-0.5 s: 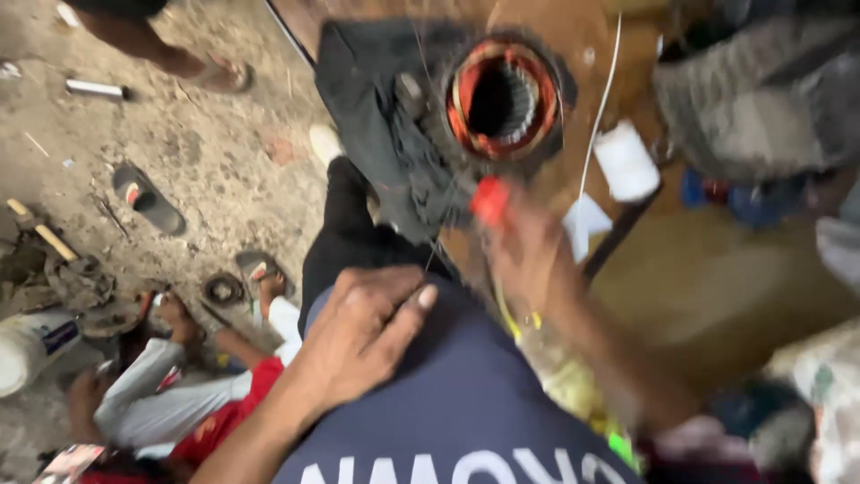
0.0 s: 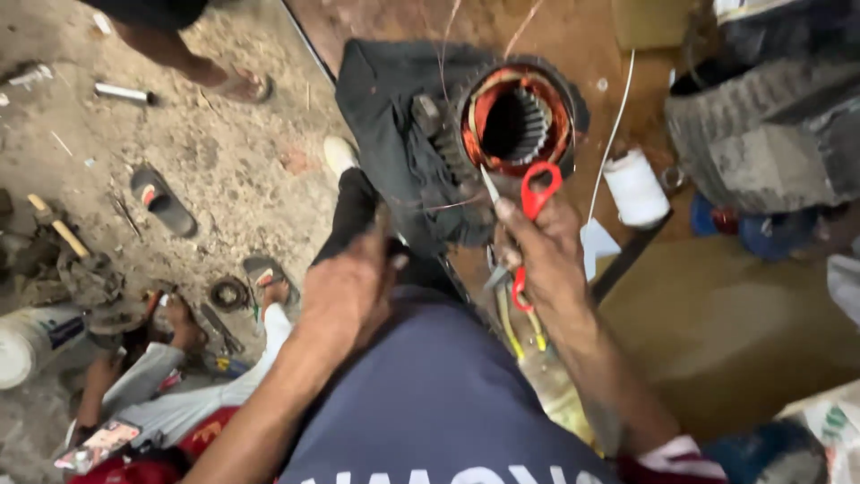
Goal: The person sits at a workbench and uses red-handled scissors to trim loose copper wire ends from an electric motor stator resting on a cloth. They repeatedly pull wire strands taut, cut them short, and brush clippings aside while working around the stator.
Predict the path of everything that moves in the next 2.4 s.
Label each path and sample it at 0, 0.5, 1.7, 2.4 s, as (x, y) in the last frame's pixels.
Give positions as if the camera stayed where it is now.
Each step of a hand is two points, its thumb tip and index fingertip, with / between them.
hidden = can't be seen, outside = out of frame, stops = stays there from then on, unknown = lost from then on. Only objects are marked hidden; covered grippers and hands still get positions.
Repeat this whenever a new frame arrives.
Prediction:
red-handled scissors: (520, 231) (487, 255) (506, 225) (474, 241)
thin copper wire strand: (434, 264) (431, 271) (476, 237) (430, 251)
left hand: (404, 265)/(393, 238) (423, 295)/(401, 315) (448, 298)/(454, 249) (426, 299)/(410, 299)
right hand: (494, 197)/(481, 176) (497, 216)/(498, 213) (488, 202)/(474, 182) (488, 228)/(490, 215)

